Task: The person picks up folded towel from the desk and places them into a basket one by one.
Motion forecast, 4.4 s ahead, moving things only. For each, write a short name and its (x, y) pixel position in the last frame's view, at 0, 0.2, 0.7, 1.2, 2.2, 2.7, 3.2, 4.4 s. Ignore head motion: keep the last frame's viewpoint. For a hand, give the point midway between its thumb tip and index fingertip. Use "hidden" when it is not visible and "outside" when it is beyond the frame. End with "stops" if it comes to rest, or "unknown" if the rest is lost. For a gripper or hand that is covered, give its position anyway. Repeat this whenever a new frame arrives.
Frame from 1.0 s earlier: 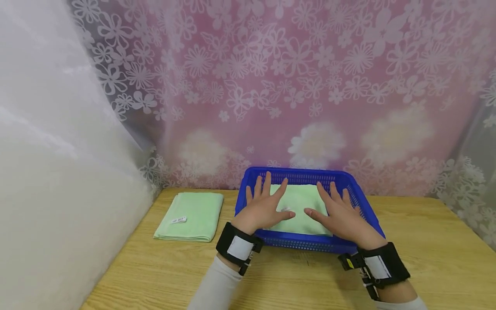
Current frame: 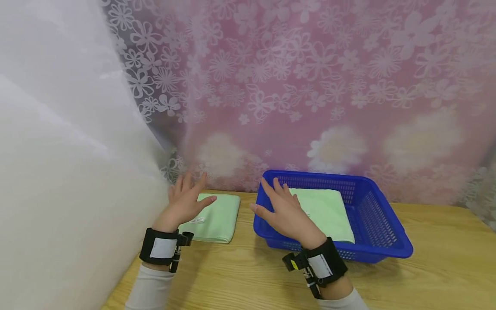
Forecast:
folded light green towel: (210, 218) (210, 218) (210, 218) (210, 218) (210, 218) (208, 217) (208, 222) (223, 270)
left hand: (214, 184) (205, 183) (199, 182) (199, 189) (205, 215) (206, 216) (205, 222) (214, 270)
right hand: (261, 192) (231, 195) (210, 197) (212, 199) (219, 225) (222, 224) (223, 234) (240, 286)

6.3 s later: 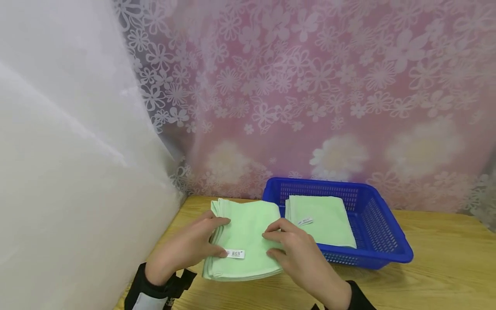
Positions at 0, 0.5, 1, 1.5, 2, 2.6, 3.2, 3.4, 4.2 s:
folded light green towel: (246, 239) (330, 231) (339, 218) (325, 202) (320, 207) (319, 212) stops
left hand: (234, 237) (308, 227) (316, 212) (307, 197) (303, 201) (300, 206) (298, 213) (296, 216) (295, 225)
right hand: (270, 245) (356, 242) (364, 226) (350, 205) (343, 208) (340, 214) (336, 220) (335, 224) (338, 232)

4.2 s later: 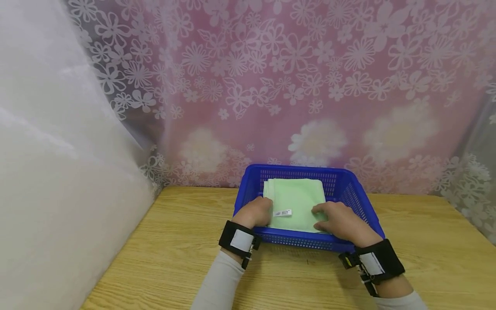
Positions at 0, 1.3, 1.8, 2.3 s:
left hand: (273, 215) (289, 216) (293, 219) (294, 220)
right hand: (315, 221) (306, 216) (304, 220) (306, 223)

